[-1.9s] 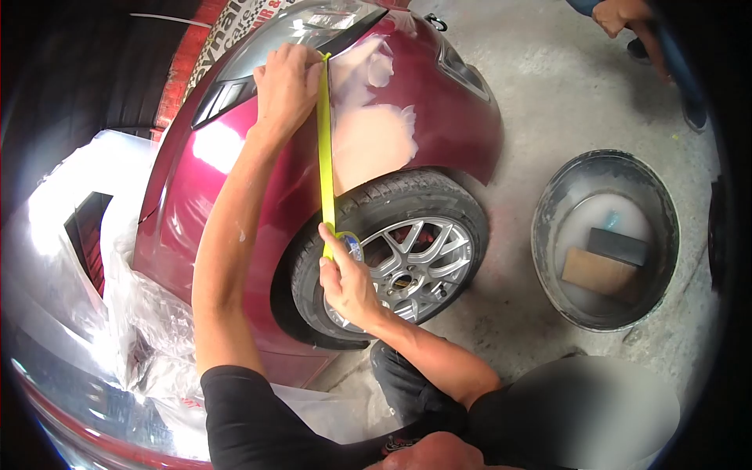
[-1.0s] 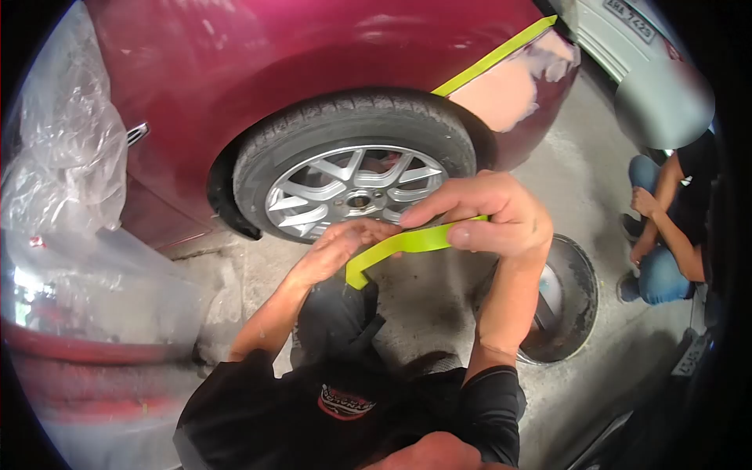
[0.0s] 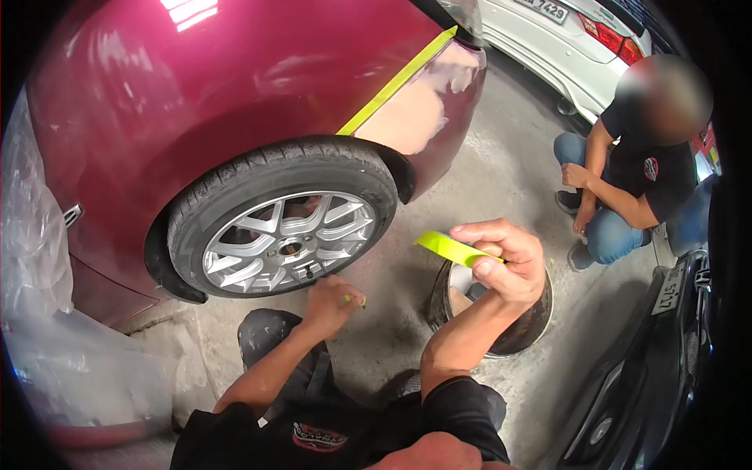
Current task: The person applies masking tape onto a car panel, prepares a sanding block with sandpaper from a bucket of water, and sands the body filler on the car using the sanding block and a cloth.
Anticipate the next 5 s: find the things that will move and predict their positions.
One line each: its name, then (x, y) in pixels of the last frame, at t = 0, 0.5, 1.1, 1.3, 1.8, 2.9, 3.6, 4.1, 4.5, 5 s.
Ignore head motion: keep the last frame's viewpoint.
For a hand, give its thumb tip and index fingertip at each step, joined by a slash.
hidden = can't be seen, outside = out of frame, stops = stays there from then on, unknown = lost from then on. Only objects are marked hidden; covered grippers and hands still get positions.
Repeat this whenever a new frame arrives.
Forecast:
yellow masking tape roll: (468, 255) (479, 256) (449, 235) (439, 234) (462, 243) (327, 176) (312, 184) (296, 200) (281, 196) (268, 193)
torn scrap of yellow tape: (354, 301) (415, 337) stops
left hand: (359, 297)/(354, 290) (355, 333)/(356, 302) (280, 374)/(265, 353) (306, 350)/(279, 310) (369, 238)/(417, 258) (438, 28)/(432, 23) (450, 32)/(447, 25) (453, 31)/(472, 13) (451, 30)/(470, 10) (446, 37)/(465, 33)
right hand: (476, 264)/(459, 226) (497, 263)/(476, 231) (457, 245)/(445, 215) (448, 241)/(436, 213) (494, 250)/(475, 218) (306, 193)/(308, 188) (298, 189)/(288, 191) (302, 182)/(285, 193) (305, 170)/(285, 180) (294, 162)/(274, 173)

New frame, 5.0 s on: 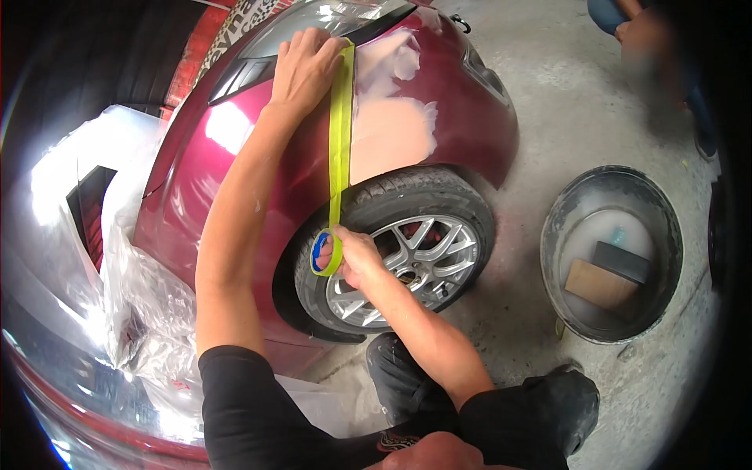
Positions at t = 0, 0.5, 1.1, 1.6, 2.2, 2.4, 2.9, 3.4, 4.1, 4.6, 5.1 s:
yellow masking tape roll: (327, 253) (326, 251) (319, 249) (297, 311) (340, 263) (356, 240) (377, 213) (362, 210) (346, 271) (336, 277) (342, 275)
left hand: (341, 58)/(344, 41) (340, 177)/(335, 113) (336, 195)/(347, 139) (340, 195)/(339, 139) (357, 101)/(352, 52) (352, 93)/(350, 51) (361, 196)/(369, 186) (338, 138)/(334, 144) (330, 37)/(321, 36) (348, 44)/(342, 39) (348, 45)/(342, 40)
right hand: (334, 224)/(326, 237) (334, 222)/(327, 236) (332, 224)/(320, 235) (292, 301)/(293, 314) (336, 254)/(334, 266) (348, 246)/(345, 252) (366, 237)/(369, 237) (349, 234)/(356, 220) (336, 276)/(336, 279) (328, 273)/(327, 277) (335, 271)/(331, 277)

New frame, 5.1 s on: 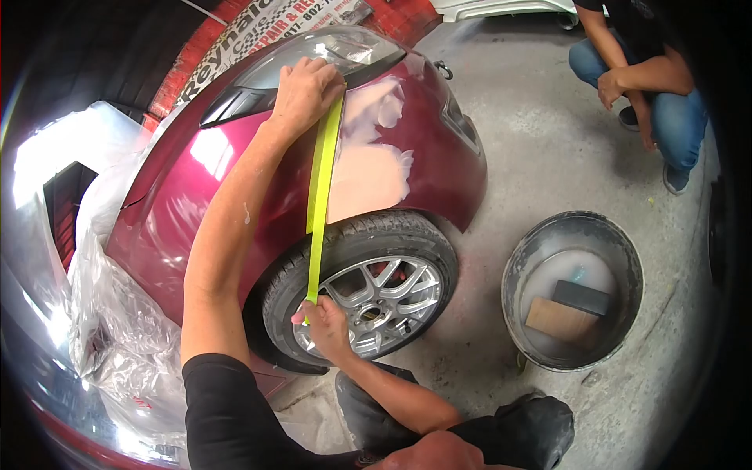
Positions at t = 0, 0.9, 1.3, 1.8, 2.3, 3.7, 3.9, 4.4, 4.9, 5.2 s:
yellow masking tape roll: (311, 308) (310, 309) (308, 308) (308, 307) (297, 309) (285, 303) (287, 338) (313, 290) (336, 269) (332, 263)
left hand: (339, 89)/(335, 83) (338, 83)/(324, 53) (321, 90)/(331, 72) (329, 166)/(342, 124) (328, 181)/(339, 136) (315, 227)/(336, 165) (328, 228)/(327, 155) (344, 136)/(338, 93) (327, 221)/(328, 223) (322, 196)/(321, 204)
right hand: (305, 304)/(301, 310) (304, 301)/(303, 308) (303, 299)/(302, 307) (312, 287)/(301, 297) (304, 291)/(293, 302) (273, 325)/(280, 327) (271, 355)/(280, 355) (298, 310)/(304, 311) (329, 291)/(326, 289) (321, 283)/(318, 281)

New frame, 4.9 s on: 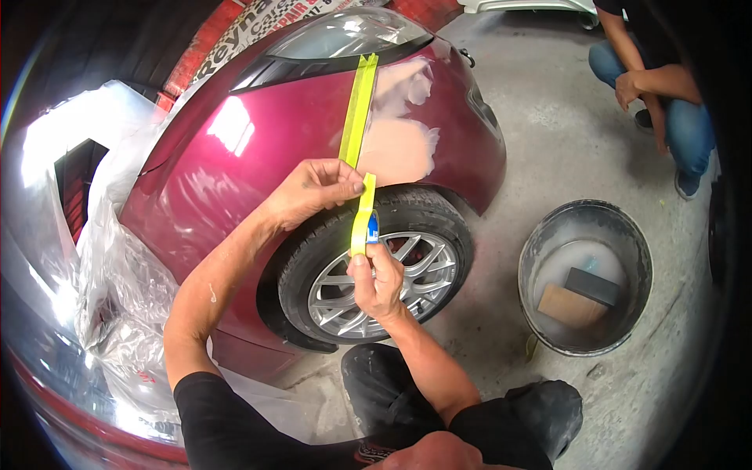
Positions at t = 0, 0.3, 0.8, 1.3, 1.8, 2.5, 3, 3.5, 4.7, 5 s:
yellow masking tape roll: (364, 235) (361, 228) (356, 232) (363, 214) (325, 272) (329, 274) (316, 277) (314, 285) (318, 274) (317, 271)
left hand: (359, 185)/(358, 189) (355, 161)/(352, 171) (357, 187)/(354, 189) (343, 133)/(337, 138) (361, 69)/(351, 66) (368, 69)/(354, 48) (365, 66)/(343, 25) (364, 65)/(341, 22) (331, 200)/(340, 154) (335, 201)/(349, 166)
right hand: (355, 256)/(353, 255) (349, 248)/(346, 246) (350, 257)/(346, 253) (348, 235)/(354, 224) (315, 280)/(318, 283) (325, 273)/(323, 275) (319, 266)/(311, 277) (319, 284)/(311, 296) (325, 248)/(319, 262) (333, 244)/(320, 256)

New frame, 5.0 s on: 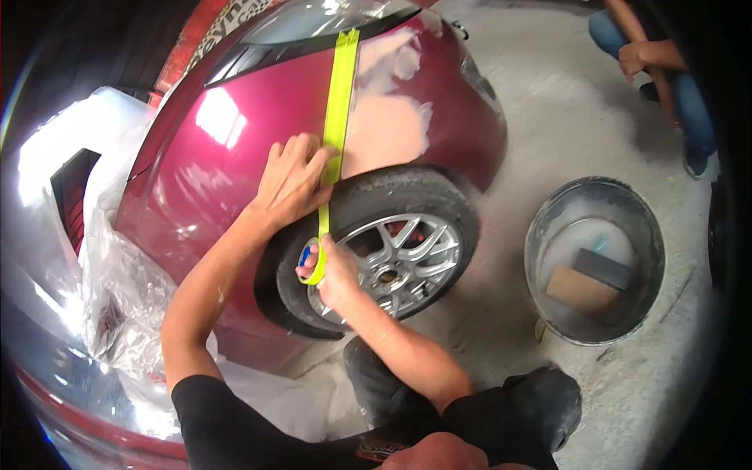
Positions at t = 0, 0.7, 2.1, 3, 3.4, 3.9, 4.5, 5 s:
yellow masking tape roll: (311, 262) (308, 303) (496, 276) outside hidden hidden hidden hidden
left hand: (324, 189)/(334, 150) (351, 173)/(342, 112) (340, 318)/(260, 411) (397, 349)/(287, 440) (463, 245)/(527, 284) (456, 264)/(491, 285) (465, 264)/(496, 269) (492, 275)/(509, 279)
right hand: (326, 233)/(314, 246) (297, 309)/(298, 304) (479, 300)/(495, 294) outside unknown

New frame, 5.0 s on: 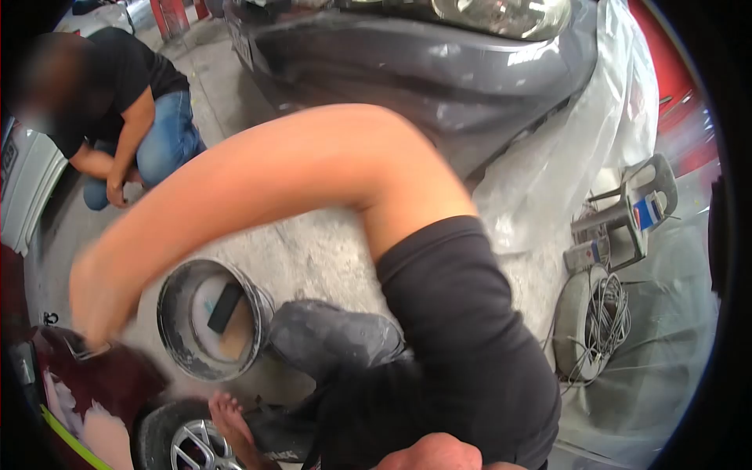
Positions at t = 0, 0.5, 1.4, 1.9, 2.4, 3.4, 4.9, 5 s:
sandpaper sheet with tan backing: (237, 329) (237, 329) (237, 329) (237, 329) (237, 329) (239, 327) (174, 356) (173, 358)
left hand: (208, 406)/(216, 392) (281, 409)/(260, 398) unknown

